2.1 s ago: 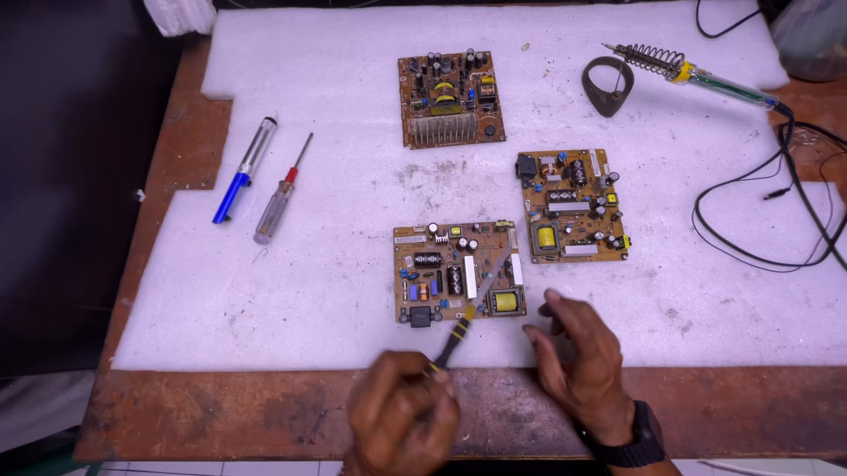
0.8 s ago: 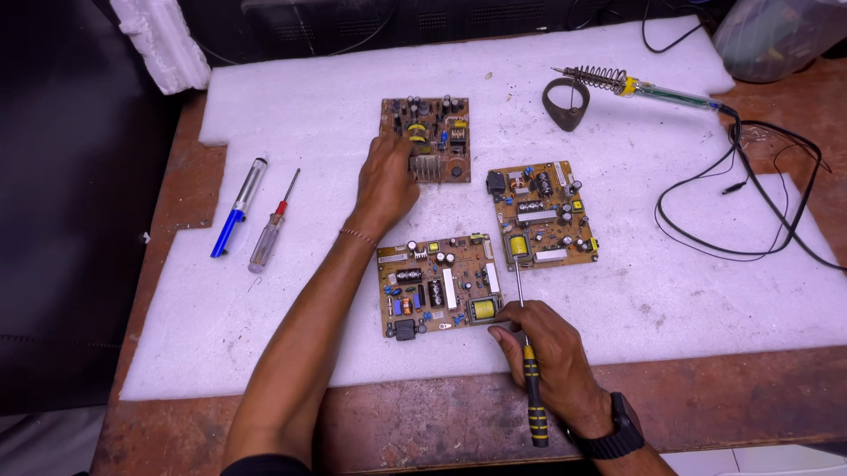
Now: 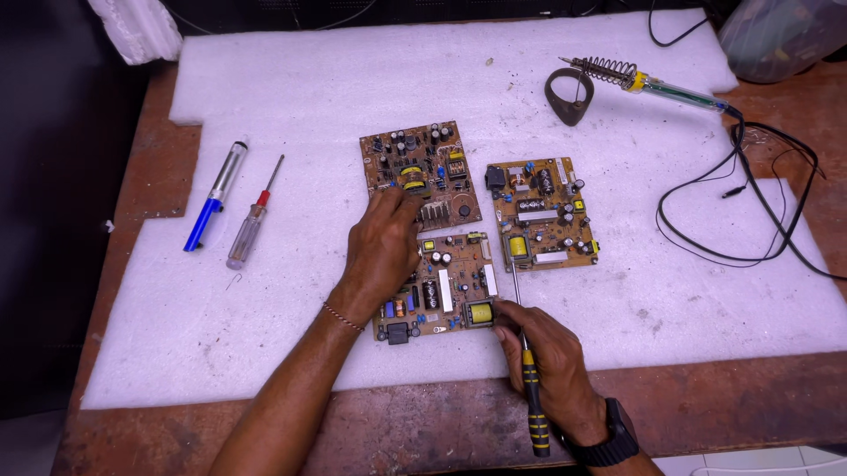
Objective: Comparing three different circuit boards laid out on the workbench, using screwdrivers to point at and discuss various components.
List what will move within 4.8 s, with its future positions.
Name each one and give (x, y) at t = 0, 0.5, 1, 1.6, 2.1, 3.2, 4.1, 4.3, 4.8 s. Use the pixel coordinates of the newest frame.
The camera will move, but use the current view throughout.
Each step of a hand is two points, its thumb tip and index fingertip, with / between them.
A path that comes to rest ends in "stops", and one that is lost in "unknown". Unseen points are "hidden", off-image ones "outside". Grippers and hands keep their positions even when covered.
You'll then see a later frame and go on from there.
black and yellow screwdriver: (527, 356) (526, 353) (535, 353) (518, 346) (533, 341) (467, 286) (346, 231) (369, 230) (374, 230)
left hand: (404, 226)/(418, 200) (414, 234)/(421, 207) (422, 264)/(406, 212) (415, 258)/(396, 206) (414, 257)/(396, 211) (459, 300)/(475, 282) (366, 234)/(378, 223) (394, 245)/(403, 221) (401, 248)/(405, 212)
right hand: (500, 330)/(498, 302) (501, 328)/(497, 295) (511, 325)/(510, 285) (487, 332)/(495, 291) (510, 319)/(507, 285) (461, 266)/(456, 250) (512, 221)/(546, 193) (514, 217)/(546, 201) (518, 204)/(548, 193)

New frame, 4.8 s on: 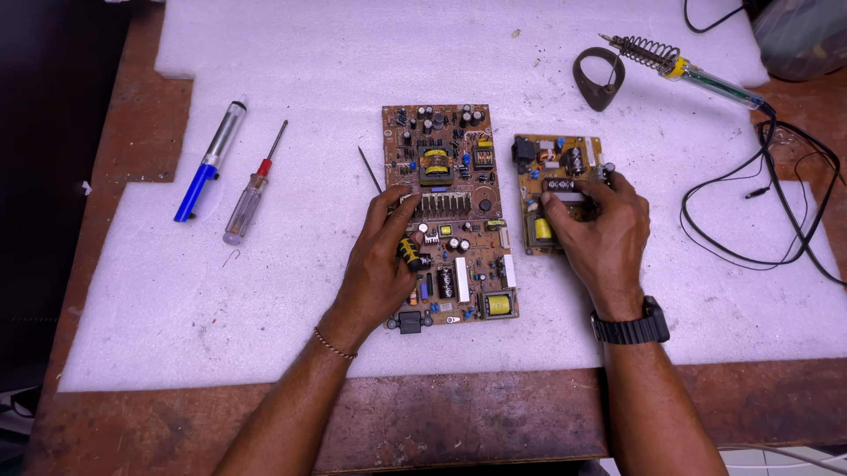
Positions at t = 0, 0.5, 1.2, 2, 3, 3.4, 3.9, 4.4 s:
black and yellow screwdriver: (389, 212) (385, 211) (389, 210) (379, 177) (382, 149) (380, 151) (398, 196) (420, 258)
square brown circuit board with finned heatsink: (441, 163) (441, 163) (438, 163) (425, 145) (428, 120) stops
tan circuit board with yellow transformer and grey capacitors: (565, 193) (547, 170) (543, 180) stops
left hand: (418, 233)/(424, 193) (416, 235)/(420, 193) (410, 229)/(423, 191) (390, 202)/(411, 177) (394, 174)/(413, 144) (395, 174)/(411, 147) (431, 223)/(431, 201) (456, 288)/(451, 261)
right hand: (544, 190)/(573, 181) (525, 173)/(556, 160) (521, 188)/(551, 173) stops

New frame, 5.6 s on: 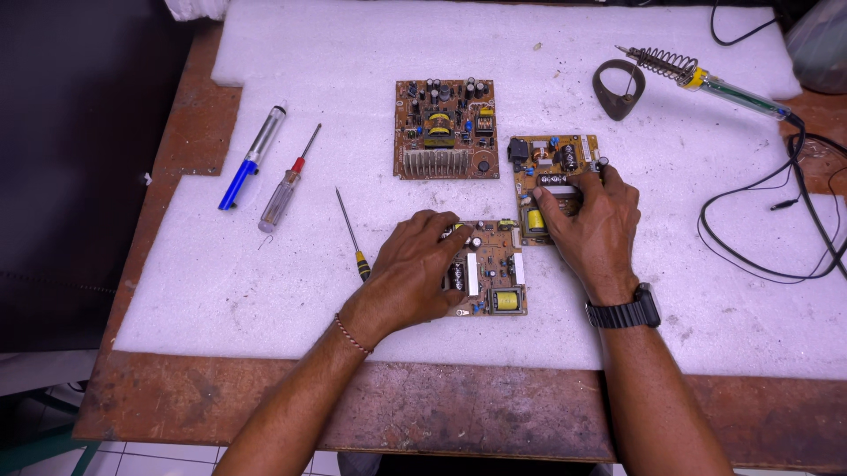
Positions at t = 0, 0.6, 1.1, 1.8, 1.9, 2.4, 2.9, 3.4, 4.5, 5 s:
tan circuit board with yellow transformer and blue capacitors: (461, 268) (452, 265) (452, 245) (452, 243) (452, 249) (454, 279) (452, 261) (447, 260) (454, 236) (458, 234)
tan circuit board with yellow transformer and grey capacitors: (561, 189) (561, 189) (561, 189) (562, 189) (561, 188) (562, 188) (563, 189) (561, 189) (545, 175) (546, 175)
left hand: (456, 300)/(468, 233) (484, 279)/(428, 234) (492, 240)/(422, 223) (490, 237)/(425, 219) (492, 245)/(422, 223) (441, 309)/(466, 250) (477, 279)/(424, 230) (457, 280)/(446, 246) (447, 251)/(457, 233) (451, 248)/(460, 230)
right hand: (539, 191)/(570, 182) (537, 190)/(569, 183) (539, 190)/(571, 183) (537, 189)/(569, 182) (538, 189)/(569, 182) (539, 190)/(571, 184) (537, 191)/(571, 183) (538, 190)/(571, 182) (523, 174)/(555, 171) (522, 173)/(555, 172)

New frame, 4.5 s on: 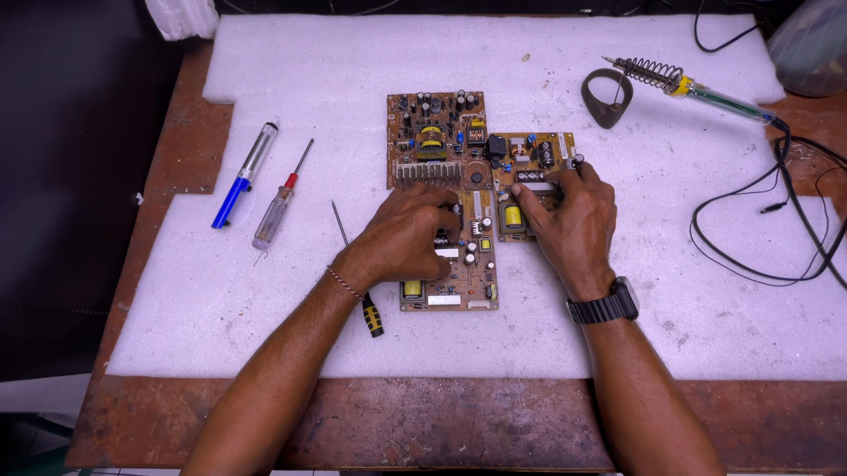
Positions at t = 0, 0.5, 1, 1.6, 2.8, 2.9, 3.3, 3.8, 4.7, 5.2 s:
left hand: (442, 264)/(452, 246) (446, 261)/(454, 243) (448, 262)/(459, 242) (422, 253)/(391, 185) (425, 239)/(405, 201) (424, 240)/(404, 203) (400, 223)/(405, 201) (461, 280)/(461, 242) (448, 310)/(464, 297) (454, 306)/(467, 295)
right hand: (515, 185)/(547, 181) (514, 184)/(546, 182) (516, 183)/(546, 181) (559, 215)/(573, 158) (537, 240)/(531, 178) stops

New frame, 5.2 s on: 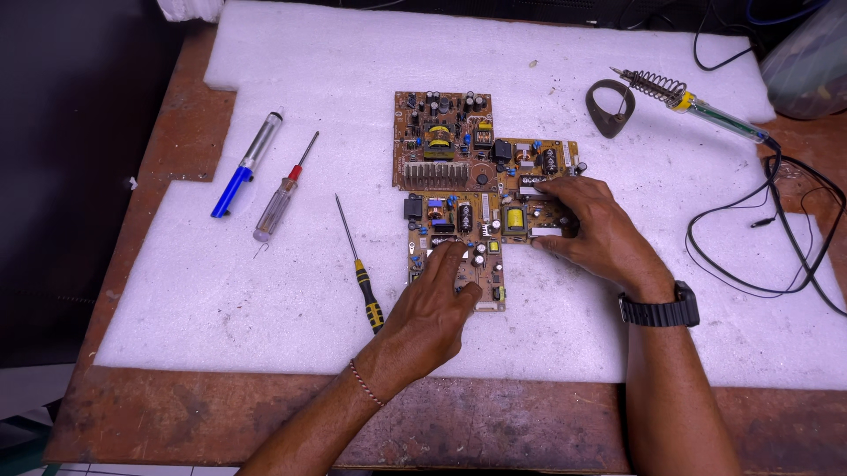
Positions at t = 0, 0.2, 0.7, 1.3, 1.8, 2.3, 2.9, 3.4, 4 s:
black and yellow screwdriver: (359, 266) (359, 266) (359, 266) (359, 266) (359, 266) (359, 266) (363, 267) (456, 246) (564, 202)
left hand: (457, 306)/(470, 296) (460, 306)/(469, 293) (454, 307)/(471, 293) (459, 307)/(469, 299) (459, 307)/(472, 296) (440, 320)/(449, 288) (381, 283)/(378, 280) (453, 290)/(446, 291) (289, 220)/(281, 198)
right hand: (537, 243)/(537, 185) (534, 244)/(536, 185) (533, 242)/(534, 183) (534, 242)/(535, 184) (533, 239)/(532, 182) (541, 251)/(531, 206) (534, 249)/(528, 207) (475, 301)/(473, 254) (572, 233)/(578, 209)

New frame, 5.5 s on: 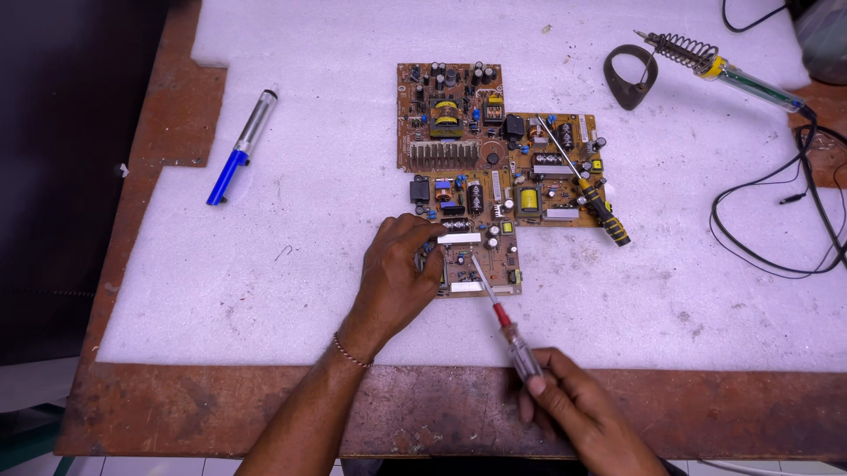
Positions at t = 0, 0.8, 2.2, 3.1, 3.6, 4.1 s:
tan circuit board with yellow transformer and blue capacitors: (467, 233) (467, 234) (467, 233) (467, 233) (467, 236) (434, 245)
clear-handled screwdriver with red collar: (508, 328) (473, 337) (464, 336) (461, 334) (508, 336) (550, 270)
left hand: (436, 251)/(446, 230) (441, 246)/(448, 232) (440, 245)/(448, 236) (440, 244)/(447, 234) (447, 249)/(444, 236) (437, 264)/(428, 264)
right hand: (531, 382)/(516, 392) (489, 382)/(475, 387) (451, 380)/(468, 383) (457, 377)/(464, 381) (503, 385)/(497, 363) (562, 300)/(559, 271)

